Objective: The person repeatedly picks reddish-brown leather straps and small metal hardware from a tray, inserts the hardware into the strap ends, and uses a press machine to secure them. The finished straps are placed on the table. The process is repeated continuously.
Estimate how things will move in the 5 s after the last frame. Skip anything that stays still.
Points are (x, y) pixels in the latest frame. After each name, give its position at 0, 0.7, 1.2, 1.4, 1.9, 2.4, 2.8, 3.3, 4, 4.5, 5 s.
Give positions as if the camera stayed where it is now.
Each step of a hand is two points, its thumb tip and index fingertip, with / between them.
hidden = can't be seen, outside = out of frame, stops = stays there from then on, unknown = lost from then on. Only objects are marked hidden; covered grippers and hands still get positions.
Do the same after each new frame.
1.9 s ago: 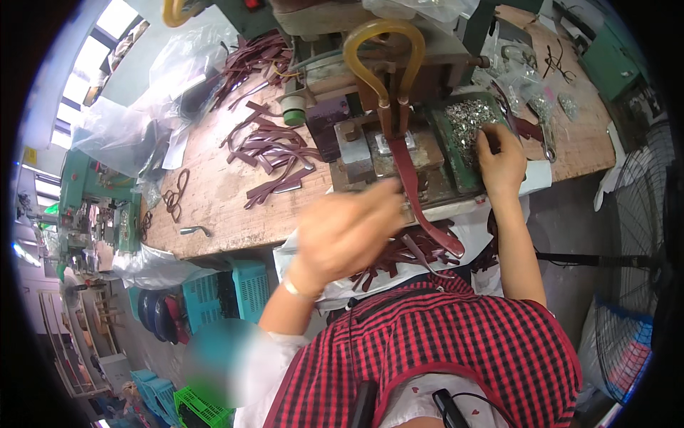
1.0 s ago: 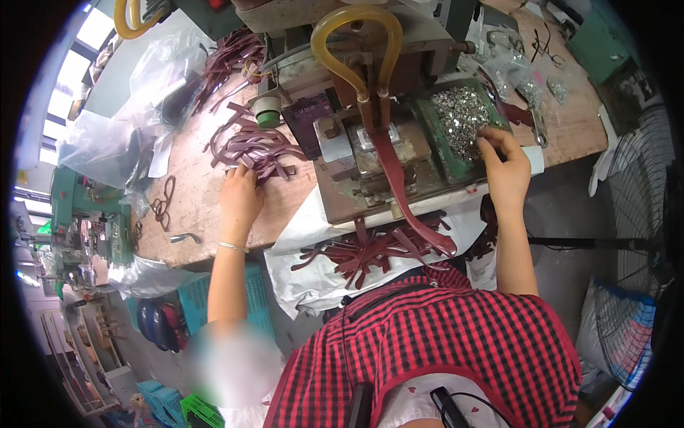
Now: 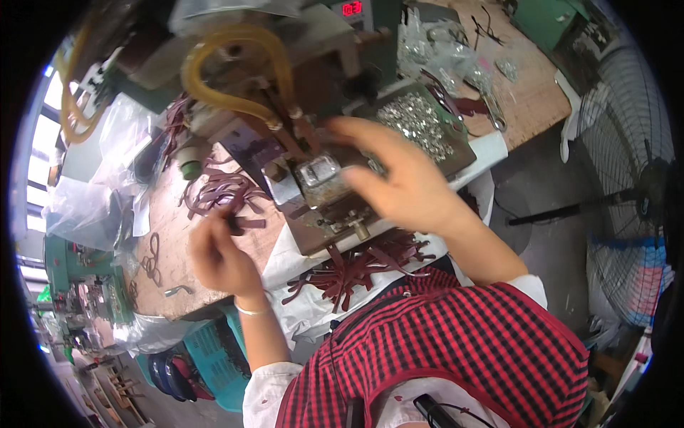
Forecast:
reddish-brown strap: (231, 212) (354, 231) (347, 218) (347, 218) (347, 218) (347, 218) hidden hidden hidden hidden hidden
reddish-brown strap: hidden hidden hidden hidden (218, 215) (202, 232) (360, 238) (364, 233) (344, 218) (344, 218) hidden
reddish-brown strap: hidden hidden hidden hidden hidden hidden hidden hidden hidden (224, 206) (268, 202)
left hand: (213, 223)/(214, 214) (356, 211)/(352, 209) (229, 233)/(229, 222) (243, 229)/(244, 223) (215, 221)/(216, 217) (205, 223)/(214, 213) (359, 217)/(354, 213) (354, 229)/(353, 222) (225, 221)/(222, 217) (232, 206)/(233, 205) (253, 226)/(259, 217)
right hand: (349, 175)/(337, 122) (395, 142)/(397, 128) (436, 117)/(433, 109) (393, 112)/(391, 106) (409, 159)/(407, 149) (322, 153)/(321, 126) (394, 137)/(390, 121) (401, 132)/(403, 121) (444, 142)/(445, 134) (334, 145)/(334, 118) (320, 165)/(322, 116)

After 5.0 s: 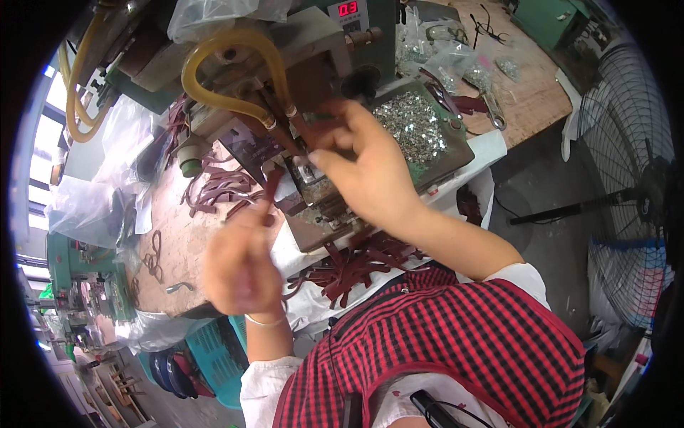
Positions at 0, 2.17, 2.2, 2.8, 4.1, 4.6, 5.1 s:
reddish-brown strap: (267, 198) (344, 217) (344, 217) hidden hidden hidden hidden
reddish-brown strap: hidden (230, 195) (226, 192) (349, 229) (343, 218) (343, 218) hidden
reddish-brown strap: hidden hidden hidden hidden (212, 208) (206, 215) (351, 233)
left hand: (252, 221)/(258, 212) (217, 208)/(217, 200) (212, 207)/(213, 198) (364, 216)/(357, 213) (215, 202)/(212, 208) (210, 207)/(219, 202) (352, 212)/(347, 210)
right hand: (318, 162)/(321, 114) (325, 152)/(324, 128) (322, 151)/(322, 126) (411, 140)/(413, 129) (427, 155)/(423, 145) (323, 151)/(326, 122) (409, 139)/(409, 123)

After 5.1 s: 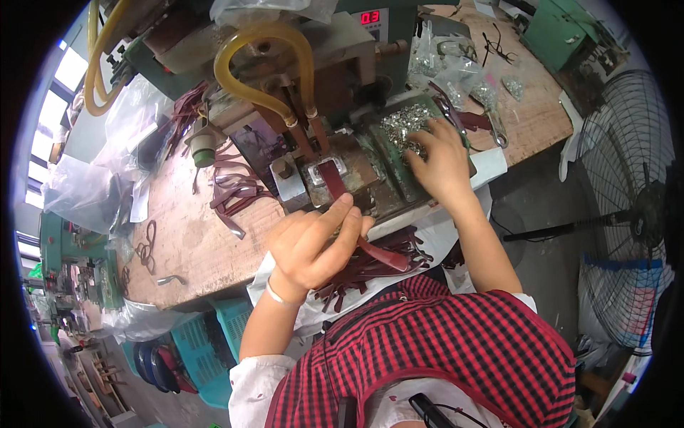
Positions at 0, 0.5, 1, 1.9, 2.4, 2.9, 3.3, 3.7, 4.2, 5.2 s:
reddish-brown strap: (358, 238) (350, 223) (350, 223) (350, 223) hidden hidden hidden hidden hidden hidden
reddish-brown strap: hidden hidden hidden (228, 212) (347, 229) (357, 228) (353, 220) (353, 220) (353, 220) hidden
reddish-brown strap: hidden hidden hidden hidden hidden hidden hidden hidden (224, 192) (350, 231)
left hand: (358, 218)/(354, 215) (327, 235)/(318, 226) (202, 197)/(188, 176) (221, 209)/(238, 211) (346, 219)/(348, 216) (361, 221)/(353, 216) (260, 173)/(216, 153) (217, 195)/(220, 184) (228, 195)/(223, 197) (348, 212)/(352, 208)
right hand: (414, 151)/(415, 135) (430, 139)/(428, 131) (410, 146)/(409, 137) (340, 157)/(346, 133) (375, 152)/(372, 130) (413, 140)/(416, 132) (407, 138)/(406, 128) (398, 134)/(397, 127) (347, 153)/(349, 133) (420, 144)/(426, 138)

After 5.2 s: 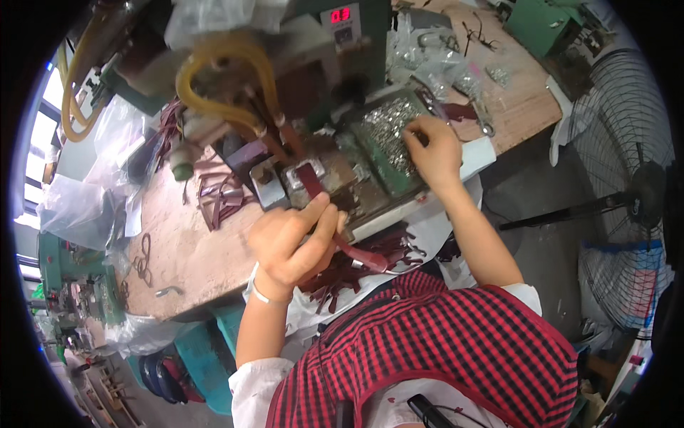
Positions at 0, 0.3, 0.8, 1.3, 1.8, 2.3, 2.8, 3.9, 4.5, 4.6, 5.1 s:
reddish-brown strap: hidden hidden hidden hidden (202, 195) (329, 236) (337, 230) (336, 218) (336, 218) hidden hidden
reddish-brown strap: hidden hidden hidden hidden hidden hidden hidden (219, 195) (226, 234) (290, 222) (337, 230)
left hand: (334, 211)/(336, 207) (332, 216)/(333, 210) (313, 299)/(322, 286) (153, 240)/(150, 225) (213, 198)/(210, 199) (334, 218)/(329, 213) (331, 223)/(333, 217) (223, 199)/(219, 209) (209, 242)/(212, 229) (292, 236)/(287, 230) (339, 213)/(338, 210)
right hand: (407, 137)/(413, 131) (404, 128)/(407, 123) (379, 134)/(380, 127) (420, 149)/(420, 140) (321, 155)/(322, 131) (387, 151)/(378, 134) (374, 131)/(374, 123) (364, 156)/(360, 137) (314, 167)/(314, 130) (333, 167)/(325, 136) (374, 122)/(377, 115)

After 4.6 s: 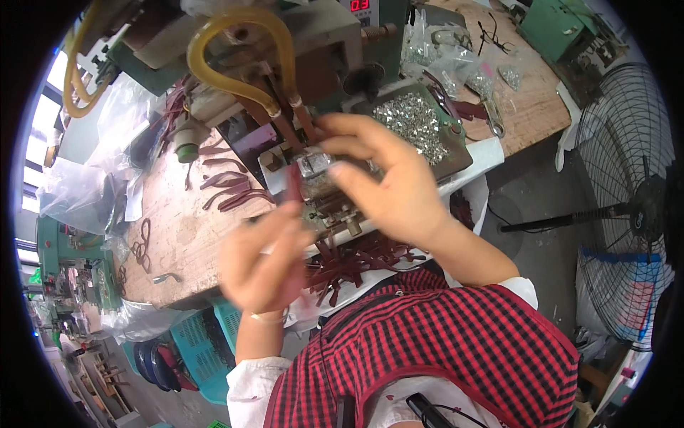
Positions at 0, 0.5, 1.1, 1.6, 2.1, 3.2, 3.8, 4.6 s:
reddish-brown strap: (294, 214) (343, 224) (343, 215) (343, 215) (343, 215) hidden hidden hidden
reddish-brown strap: hidden hidden hidden (220, 196) (211, 193) (341, 213) (341, 213) hidden
reddish-brown strap: hidden hidden hidden hidden hidden (228, 203) (237, 201) (201, 213)
left hand: (296, 229)/(292, 223) (345, 207)/(345, 203) (213, 210)/(212, 202) (222, 198)/(222, 196) (205, 193)/(217, 193) (302, 263)/(301, 257) (231, 210)/(230, 205) (182, 219)/(193, 209)
right hand: (341, 159)/(334, 127) (382, 115)/(386, 109) (409, 109)/(406, 104) (431, 152)/(428, 142) (322, 150)/(330, 115) (411, 125)/(414, 120) (435, 131)/(432, 122) (315, 153)/(317, 115)

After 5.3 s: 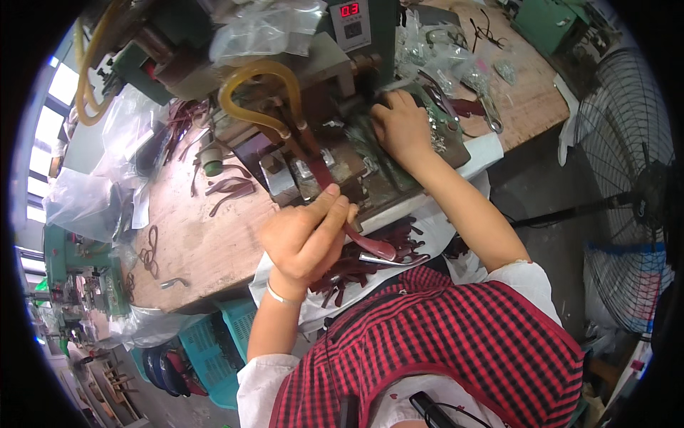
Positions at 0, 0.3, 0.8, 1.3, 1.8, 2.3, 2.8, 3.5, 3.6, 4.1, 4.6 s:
reddish-brown strap: (344, 223) (340, 207) (340, 207) (340, 207) (340, 207) hidden hidden hidden hidden hidden hidden
reddish-brown strap: (228, 197) (228, 197) (243, 202) (241, 212) (237, 200) (338, 213) (340, 206) (340, 206) (340, 206) hidden hidden
reddish-brown strap: hidden hidden hidden hidden hidden hidden hidden (210, 191) (206, 179) (223, 201) (257, 200)
left hand: (344, 208)/(344, 202) (205, 259)/(199, 256) (235, 216)/(234, 213) (236, 206)/(239, 205) (212, 230)/(215, 215) (343, 206)/(339, 199) (216, 219)/(214, 218) (216, 202)/(214, 203) (219, 188)/(217, 186) (200, 226)/(206, 216) (218, 245)/(225, 236)
right hand: (381, 125)/(381, 116) (438, 122)/(434, 115) (435, 135)/(435, 128) (334, 144)/(334, 118) (323, 149)/(326, 115) (411, 140)/(414, 131) (415, 132)/(420, 128) (440, 156)/(440, 146) (379, 149)/(377, 137) (320, 150)/(322, 119) (319, 167)/(324, 119)

